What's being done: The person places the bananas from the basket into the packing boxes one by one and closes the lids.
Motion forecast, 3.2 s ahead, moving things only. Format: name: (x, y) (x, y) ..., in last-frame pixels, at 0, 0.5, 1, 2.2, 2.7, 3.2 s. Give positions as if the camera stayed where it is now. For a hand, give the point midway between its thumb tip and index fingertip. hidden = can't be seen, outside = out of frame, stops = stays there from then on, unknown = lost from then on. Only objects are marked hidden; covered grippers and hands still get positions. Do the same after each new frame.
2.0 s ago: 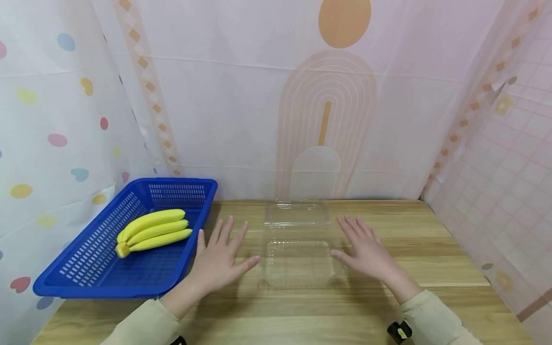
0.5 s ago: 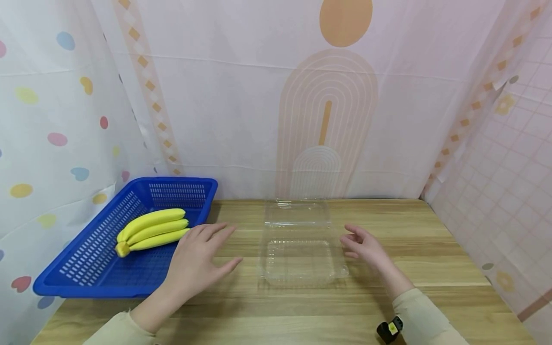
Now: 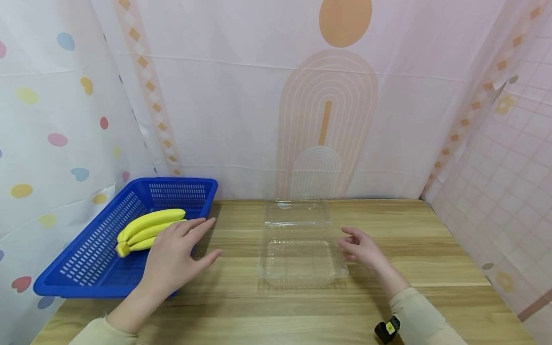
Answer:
left hand: (207, 234) (185, 226) (166, 214) (154, 187) (156, 186) (160, 191)

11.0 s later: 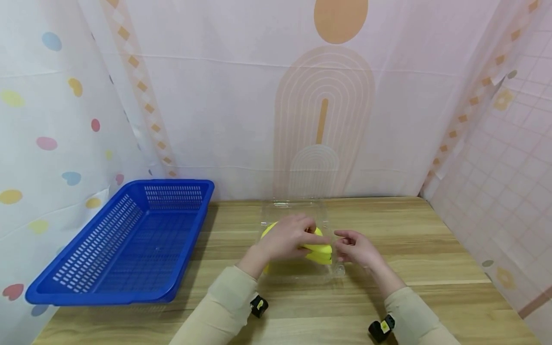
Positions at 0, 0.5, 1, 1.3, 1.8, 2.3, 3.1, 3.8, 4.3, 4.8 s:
left hand: (306, 244) (306, 250) (304, 251) (304, 251) (296, 247) (279, 228) (246, 212) (239, 210) (242, 210) (244, 207)
right hand: (321, 237) (321, 238) (322, 238) (322, 237) (321, 237) (324, 233) (326, 222) (325, 216) (321, 212) (318, 210)

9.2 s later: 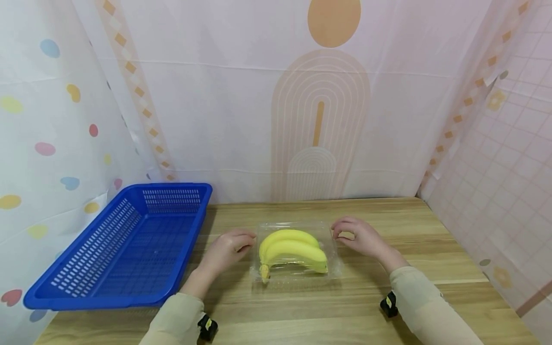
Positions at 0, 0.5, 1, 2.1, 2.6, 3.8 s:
left hand: (240, 244) (240, 246) (241, 250) (238, 256) (241, 258) (244, 269)
right hand: (323, 239) (324, 240) (323, 242) (327, 246) (325, 253) (323, 262)

